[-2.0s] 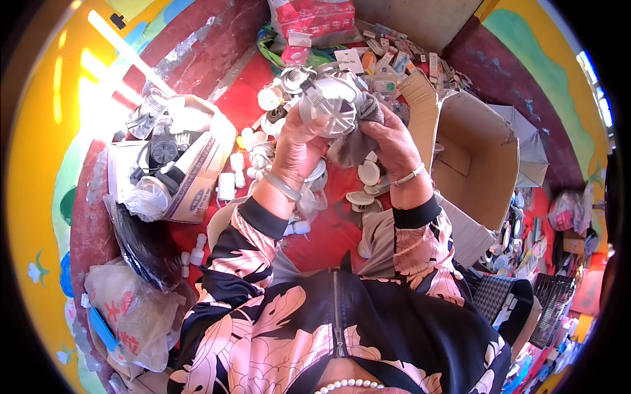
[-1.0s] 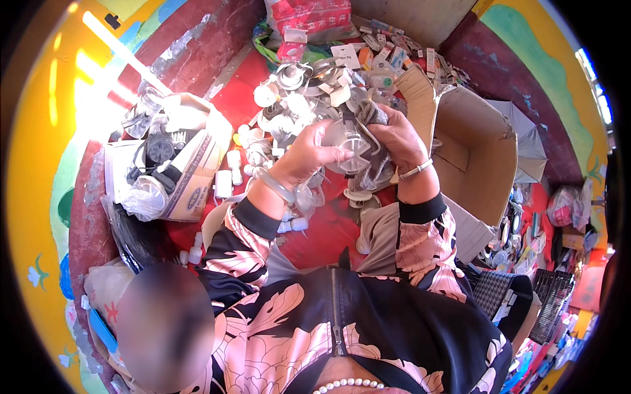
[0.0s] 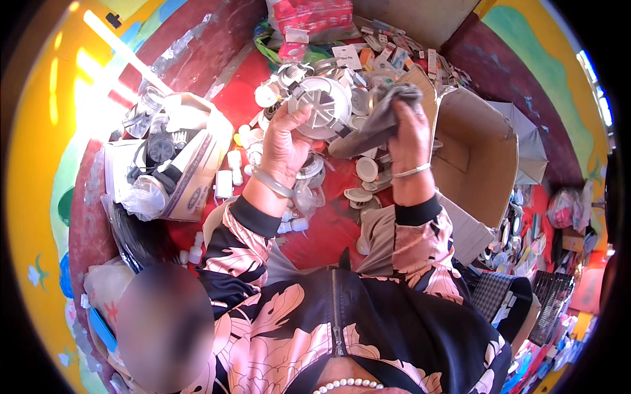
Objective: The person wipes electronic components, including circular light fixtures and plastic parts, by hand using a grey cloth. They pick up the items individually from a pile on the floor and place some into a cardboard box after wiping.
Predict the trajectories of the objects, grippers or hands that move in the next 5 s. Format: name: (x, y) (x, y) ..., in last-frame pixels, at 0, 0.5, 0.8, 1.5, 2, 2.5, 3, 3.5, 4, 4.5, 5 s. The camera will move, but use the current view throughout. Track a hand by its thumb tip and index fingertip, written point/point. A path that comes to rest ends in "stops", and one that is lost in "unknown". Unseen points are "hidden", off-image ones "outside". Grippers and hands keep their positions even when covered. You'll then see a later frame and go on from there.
round white and silver downlight fixture: (321, 107) (325, 107) (327, 115) (310, 104) (336, 119) (337, 116) (328, 122) (328, 130) (331, 129) (335, 143) (316, 110)
grey cloth: (380, 120) (342, 113) (351, 110) (371, 119) (369, 100) (325, 121) (416, 119) (356, 127) (381, 118) (366, 141) (363, 129)
left hand: (305, 106)/(314, 91) (307, 106)/(327, 99) (314, 109)/(335, 105) (319, 114)/(318, 92) (339, 138)/(338, 119) (344, 143)/(343, 134) (325, 133)/(329, 112) (327, 134)/(337, 115) (326, 137)/(333, 119) (336, 157)/(346, 135) (306, 118)/(314, 93)
right hand: (397, 99)/(396, 88) (325, 122)/(348, 87) (349, 109)/(362, 90) (389, 92)/(386, 86) (379, 112)/(373, 96) (346, 136)/(333, 130) (449, 99)/(439, 84) (363, 116)/(358, 95) (398, 91)/(389, 83) (355, 132)/(350, 121) (368, 116)/(358, 107)

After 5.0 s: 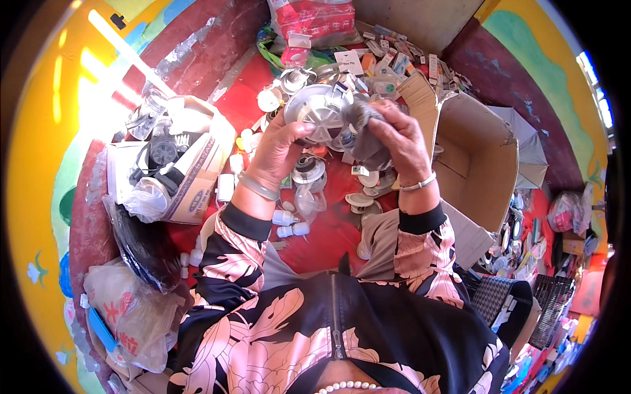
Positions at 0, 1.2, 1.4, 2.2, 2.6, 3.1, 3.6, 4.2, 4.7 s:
round white and silver downlight fixture: (319, 115) (311, 106) (329, 114) (330, 112) (302, 100) (276, 96) (275, 92) (299, 107) (297, 93)
grey cloth: (366, 134) (382, 121) (383, 103) (354, 114) (368, 116) (380, 308) (346, 174) (305, 102) (362, 118)
left hand: (310, 123)/(318, 98) (305, 113)/(310, 97) (313, 107)/(330, 104) (314, 111)/(331, 107) (277, 99)/(297, 92) (249, 94)/(268, 83) (247, 91)/(273, 76) (290, 106)/(313, 97) (271, 95)/(294, 79)
right hand: (370, 122)/(361, 113) (397, 100)/(391, 89) (385, 105)/(390, 88) (350, 117)/(354, 106) (372, 112)/(371, 106) (341, 356)/(301, 359) (393, 144)/(368, 102) (317, 138)/(301, 112) (389, 100)/(377, 84)

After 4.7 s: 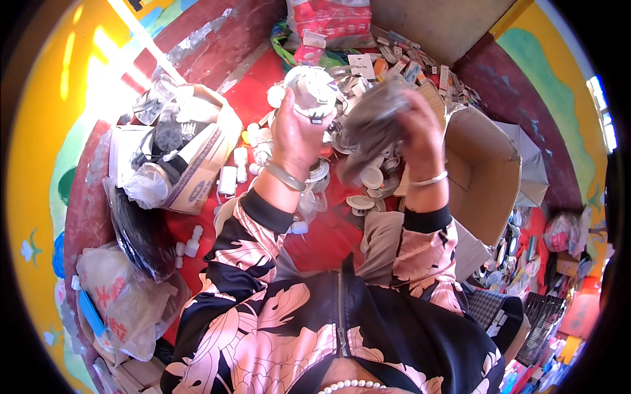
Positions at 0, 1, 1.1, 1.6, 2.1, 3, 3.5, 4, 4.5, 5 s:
round white and silver downlight fixture: (312, 92) (309, 90) (310, 91) (291, 85) (316, 90) (298, 93) (286, 87) (297, 86) (274, 79) (245, 81)
grey cloth: (375, 123) (331, 121) (329, 126) (402, 130) (336, 145) (343, 152) (339, 154) (338, 146) (350, 168) (327, 152)
left hand: (286, 91)/(310, 77) (284, 98)/(309, 82) (282, 97)/(307, 80) (261, 88)/(285, 71) (294, 89)/(314, 79) (301, 92)/(297, 83) (284, 87)/(283, 77) (310, 95)/(308, 80) (266, 75)/(270, 65) (245, 75)/(241, 67)
right hand: (404, 107)/(392, 91) (338, 128)/(330, 110) (334, 130)/(325, 112) (431, 100)/(414, 91) (344, 118)/(346, 91) (333, 124)/(335, 119) (333, 126)/(324, 112) (343, 118)/(326, 114) (335, 129)/(323, 129) (334, 135)/(312, 131)

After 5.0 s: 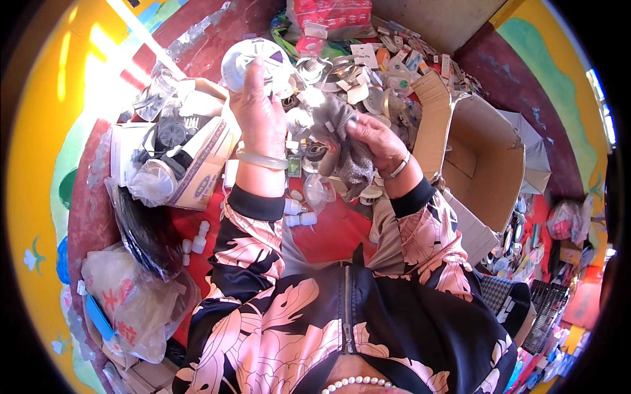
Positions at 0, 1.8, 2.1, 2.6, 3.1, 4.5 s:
round white and silver downlight fixture: (256, 69) (197, 78) (248, 73) (339, 103) (328, 86) (317, 80)
grey cloth: (342, 140) (371, 151) (378, 128) (379, 128) (416, 115) (400, 123)
left hand: (258, 62)/(251, 55) (178, 78)/(184, 70) (255, 68)/(250, 62) (364, 114)/(359, 99) (330, 88)/(334, 81) (320, 101)/(325, 79)
right hand: (350, 123)/(327, 119) (362, 127)/(350, 107) (391, 94)/(388, 84) (384, 93)/(383, 84) (461, 86)/(436, 68) (437, 89)/(422, 85)

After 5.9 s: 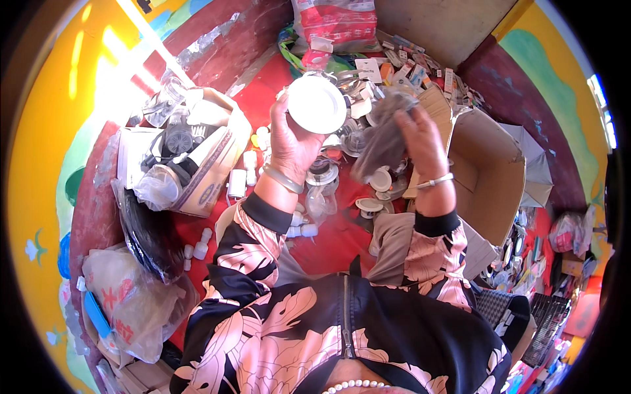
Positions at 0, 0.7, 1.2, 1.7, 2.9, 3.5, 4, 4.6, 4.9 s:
round white and silver downlight fixture: (317, 103) (338, 130) (340, 139) (344, 136) (337, 136) (342, 127) (340, 124) (346, 127) (350, 132)
grey cloth: (385, 135) (348, 117) (347, 116) (362, 111) (340, 117) (371, 127) (340, 153) (371, 133) (375, 132)
left hand: (283, 94)/(314, 83) (312, 101)/(353, 96) (319, 107)/(355, 108) (309, 104)/(354, 106) (350, 138)/(351, 122) (312, 105)/(340, 99) (318, 101)/(346, 96) (322, 102)/(349, 99) (323, 104)/(347, 101)
right hand: (398, 113)/(394, 106) (347, 132)/(351, 104) (351, 132)/(353, 112) (355, 128)/(357, 114) (339, 144)/(339, 131) (359, 132)/(362, 122) (341, 146)/(344, 135) (363, 129)/(368, 122) (369, 121)/(375, 114)

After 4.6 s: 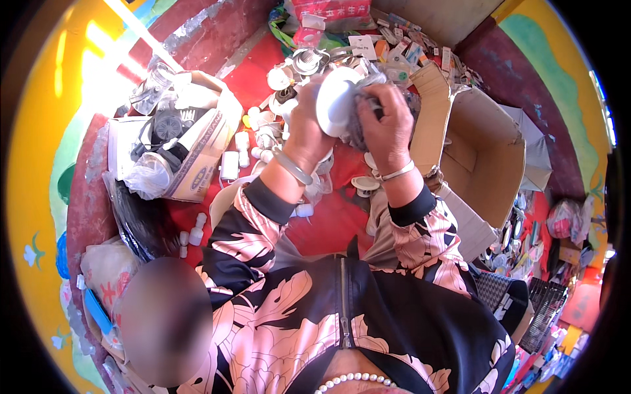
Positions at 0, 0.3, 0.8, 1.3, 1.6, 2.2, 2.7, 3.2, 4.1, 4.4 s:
round white and silver downlight fixture: (339, 102) (343, 108) (337, 97) (342, 106) (333, 110) (309, 83) (337, 99) (316, 88) (320, 105) (348, 129)
grey cloth: (366, 108) (370, 107) (346, 132) (415, 92) (339, 99) (397, 111) (356, 102) (390, 170) (326, 89) (360, 96)
left hand: (313, 77)/(342, 73) (314, 78)/(340, 75) (307, 74)/(340, 73) (317, 80)/(347, 79) (317, 82)/(340, 80) (270, 67)/(309, 54) (309, 79)/(341, 71) (284, 71)/(316, 61) (314, 90)/(333, 82) (334, 96)/(355, 96)
right hand: (358, 104)/(363, 97) (363, 95)/(370, 88) (341, 119)/(343, 110) (439, 80)/(428, 69) (341, 104)/(346, 74) (411, 92)/(397, 81) (349, 113)/(350, 88) (385, 132)/(374, 124) (317, 129)/(314, 87) (348, 101)/(362, 74)

